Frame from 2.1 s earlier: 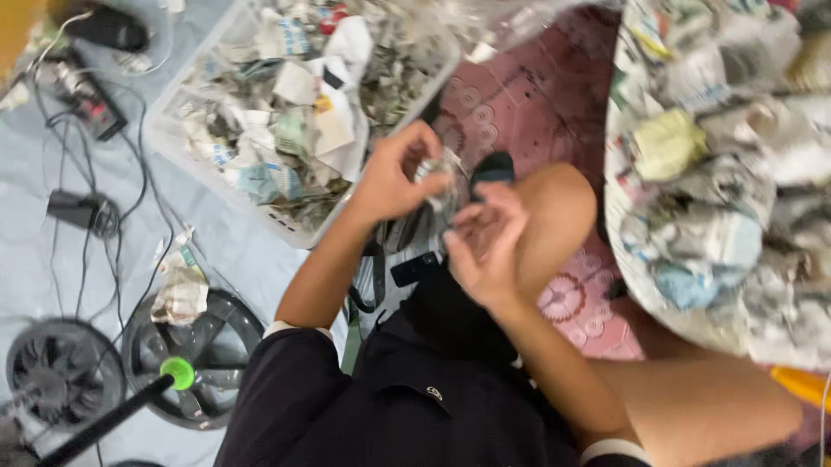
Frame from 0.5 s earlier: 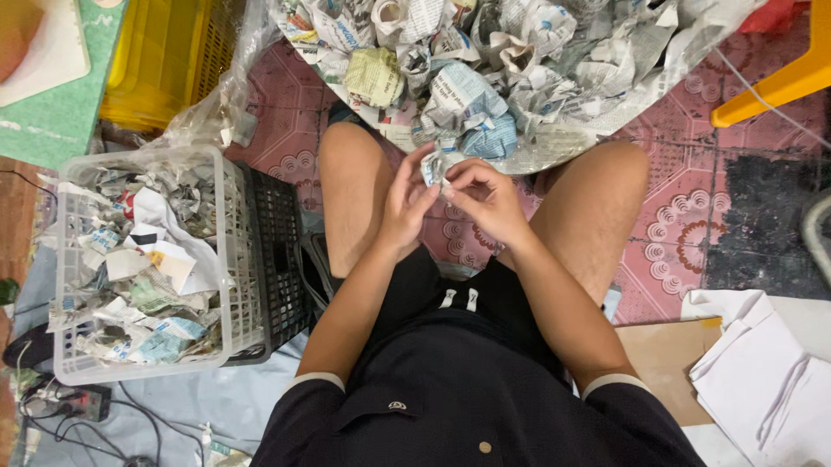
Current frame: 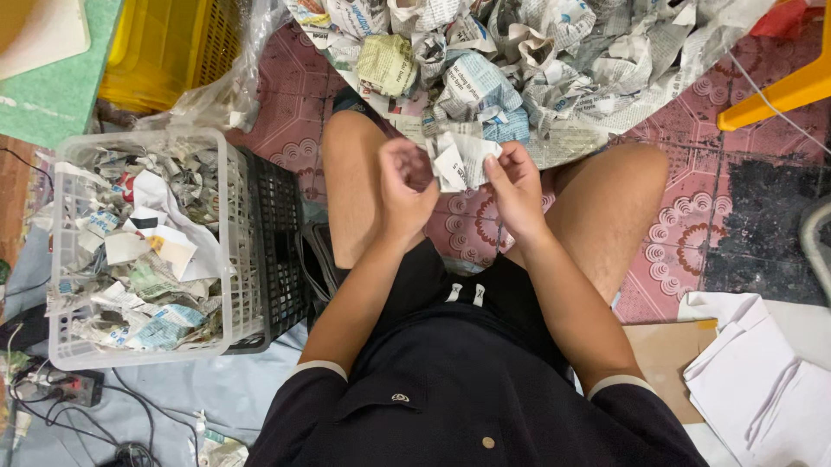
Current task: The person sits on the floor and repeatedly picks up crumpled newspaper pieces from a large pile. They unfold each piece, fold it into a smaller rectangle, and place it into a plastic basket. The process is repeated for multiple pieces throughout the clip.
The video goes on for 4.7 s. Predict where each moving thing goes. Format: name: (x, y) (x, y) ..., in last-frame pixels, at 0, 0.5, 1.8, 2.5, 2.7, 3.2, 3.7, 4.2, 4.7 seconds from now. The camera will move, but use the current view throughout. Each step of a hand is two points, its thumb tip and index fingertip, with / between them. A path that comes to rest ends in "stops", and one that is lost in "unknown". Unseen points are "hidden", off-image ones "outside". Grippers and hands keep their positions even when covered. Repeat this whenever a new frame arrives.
newspaper piece with blue marks: (464, 161) (462, 159) (452, 214) (466, 192) (467, 187) (413, 209) (406, 209) (470, 188) (532, 140)
left hand: (440, 172)/(417, 142) (424, 168)/(433, 169) (432, 177)/(435, 164) (477, 217)/(467, 182) (456, 194)/(456, 176) (362, 227)/(361, 208) (356, 199)/(343, 181) (505, 142)/(492, 138) (571, 112)/(554, 116)
right hand: (490, 159)/(490, 158) (497, 169)/(508, 164) (452, 235)/(466, 164) (483, 189)/(485, 189) (495, 183)/(494, 184) (475, 176)/(469, 173) (449, 179)/(451, 180) (558, 114)/(560, 95) outside

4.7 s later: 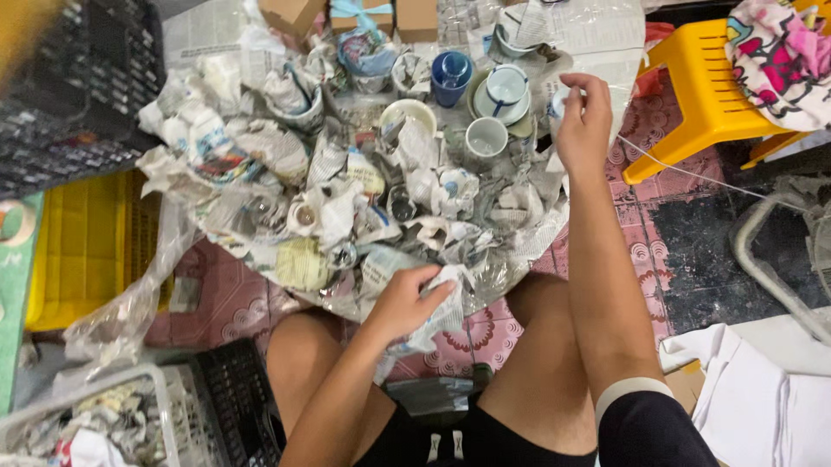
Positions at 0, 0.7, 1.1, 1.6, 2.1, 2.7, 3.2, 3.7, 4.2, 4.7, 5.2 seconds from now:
newspaper piece with blue marks: (428, 318) (432, 314) (374, 365) outside (312, 462) outside (321, 461) outside outside outside outside
white cup with blue floral pattern: (561, 104) (546, 88) (531, 100) (331, 422) (317, 454) (308, 453) (307, 457) hidden hidden hidden (311, 446)
left hand: (453, 286)/(442, 285) (446, 292)/(444, 292) (378, 329)/(386, 323) (317, 434)/(310, 413) (284, 429)/(266, 413) (281, 466)/(286, 462) outside outside (303, 446)/(305, 432) (296, 444)/(298, 427) (297, 441)/(296, 427)
right hand: (568, 93)/(562, 86) (547, 114)/(545, 113) (525, 141)/(531, 132) (351, 456)/(362, 442) outside outside (343, 404)/(338, 381) outside/(308, 463) (352, 430)/(343, 408) (337, 458)/(327, 452) outside

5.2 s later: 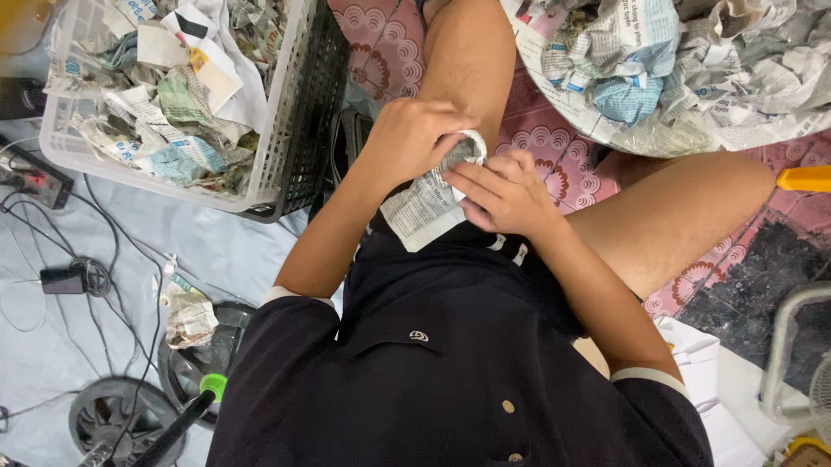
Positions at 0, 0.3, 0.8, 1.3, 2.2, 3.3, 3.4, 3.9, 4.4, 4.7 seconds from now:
newspaper piece with blue marks: (438, 189) (434, 196) (435, 189) (445, 165) (449, 156) (495, 137) (536, 91) outside outside outside
left hand: (459, 135)/(473, 121) (453, 149)/(459, 124) (383, 210)/(404, 185) (432, 200)/(437, 184) (446, 151)/(440, 134) (481, 162)/(485, 137) (499, 126)/(508, 96) (569, 127)/(592, 102) (566, 131)/(585, 113) (563, 133)/(581, 116)
right hand: (468, 195)/(450, 177) (473, 196)/(446, 182) (470, 189)/(450, 179) (470, 191)/(454, 175) (473, 184)/(457, 172) (516, 170)/(502, 151) (564, 134)/(553, 111) (711, 1)/outside (696, 13)/outside (674, 11)/outside

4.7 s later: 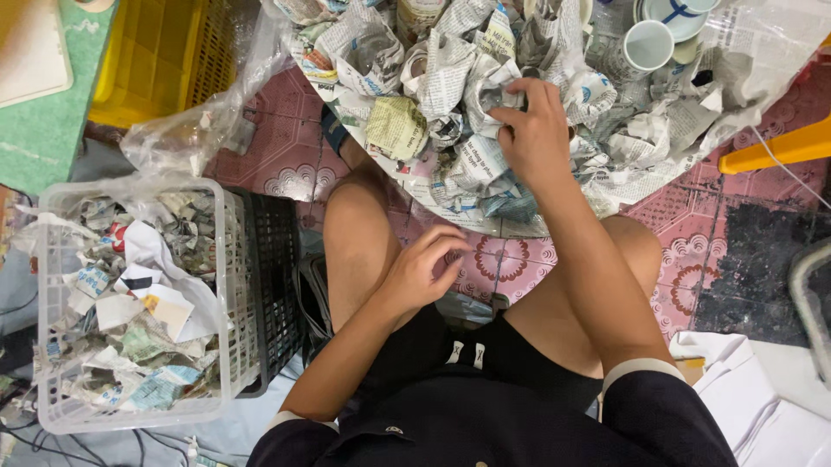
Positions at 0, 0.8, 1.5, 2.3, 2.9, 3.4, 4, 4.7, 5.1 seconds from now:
yellowish newspaper scrap with red print: hidden hidden (196, 187) (107, 288) (145, 283) stops
newspaper sheet with colour pictures: (239, 135) hidden hidden hidden hidden (227, 124) (282, 155) (455, 291) (532, 272)
left hand: (458, 264)/(465, 248) (293, 298)/(294, 286) (229, 211)/(222, 199) (137, 298)/(130, 298) (275, 158)/(278, 154) (267, 114)/(261, 110) (298, 157)/(285, 146) (449, 311)/(450, 285) (469, 239)/(463, 244)
right hand: (507, 129)/(493, 113) (323, 307)/(292, 306) (293, 346)/(271, 351) (285, 340)/(271, 340) (296, 278)/(288, 269) (301, 174)/(299, 172) (318, 178)/(318, 170) (488, 283)/(491, 263) (566, 272)/(601, 250)

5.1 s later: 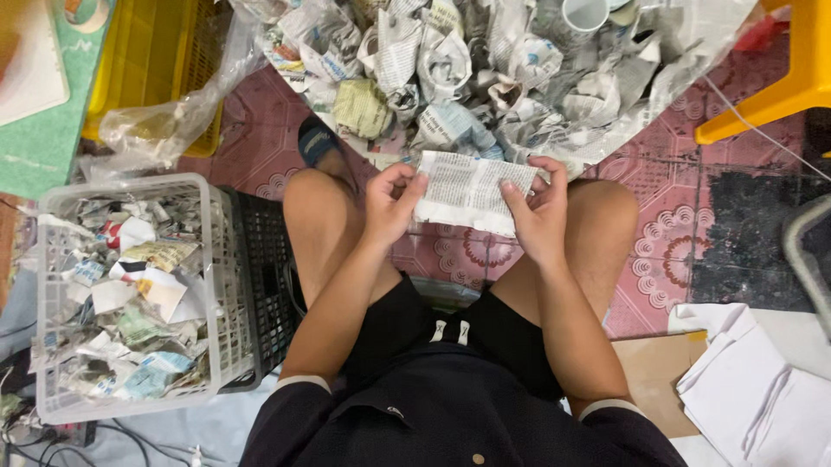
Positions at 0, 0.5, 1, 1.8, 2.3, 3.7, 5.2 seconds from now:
newspaper sheet with colour pictures: (474, 192) (444, 211) (442, 204) (460, 229) (464, 254) (417, 294) (381, 271)
left hand: (421, 178)/(418, 185) (424, 190)/(425, 173) (379, 180)/(392, 168) (453, 222)/(444, 176) (463, 232)/(453, 197) (420, 259)/(425, 250) (377, 222)/(367, 205)
right hand: (502, 187)/(528, 163) (435, 235)/(437, 221) (493, 197)/(491, 200) (492, 215)/(494, 208) (497, 220)/(476, 202) (430, 238)/(427, 224) (452, 236)/(465, 216)

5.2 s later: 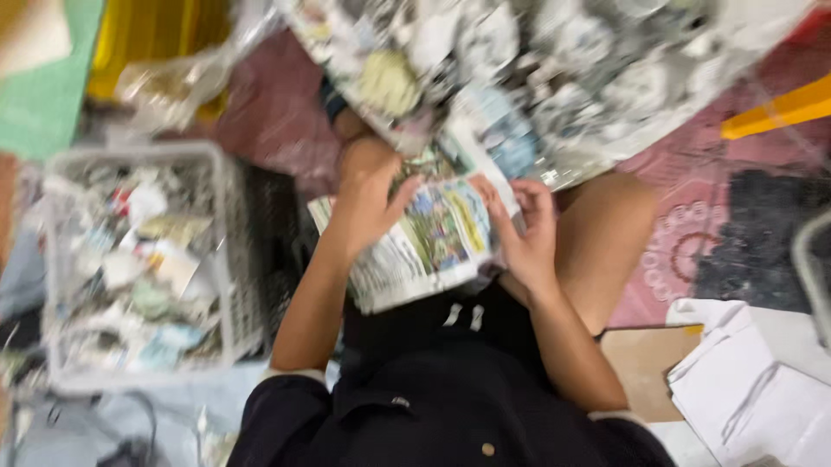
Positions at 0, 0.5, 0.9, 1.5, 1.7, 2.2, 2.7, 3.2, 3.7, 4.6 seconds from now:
newspaper sheet with colour pictures: (418, 233) (547, 148) (538, 131) (532, 164) (489, 181) (394, 235) (385, 223) (388, 264) (400, 257) (408, 254)
white mug with blue stripe: hidden outside outside outside outside (432, 244) (416, 233) (399, 259) (400, 262) hidden
left hand: (421, 180)/(410, 159) (606, 98)/(595, 90) (613, 95)/(598, 95) (585, 126)/(578, 118) (516, 146)/(513, 136) (409, 196)/(389, 175) (424, 311)/(413, 278) (350, 282)/(325, 260) (368, 261)/(362, 250) (401, 274)/(397, 259)
right hand: (499, 204)/(517, 182) outside outside outside (785, 71)/(788, 66) (433, 282)/(446, 268) (435, 259)/(436, 255) (432, 270)/(430, 271) (433, 277)/(432, 276) (423, 255)/(402, 252)

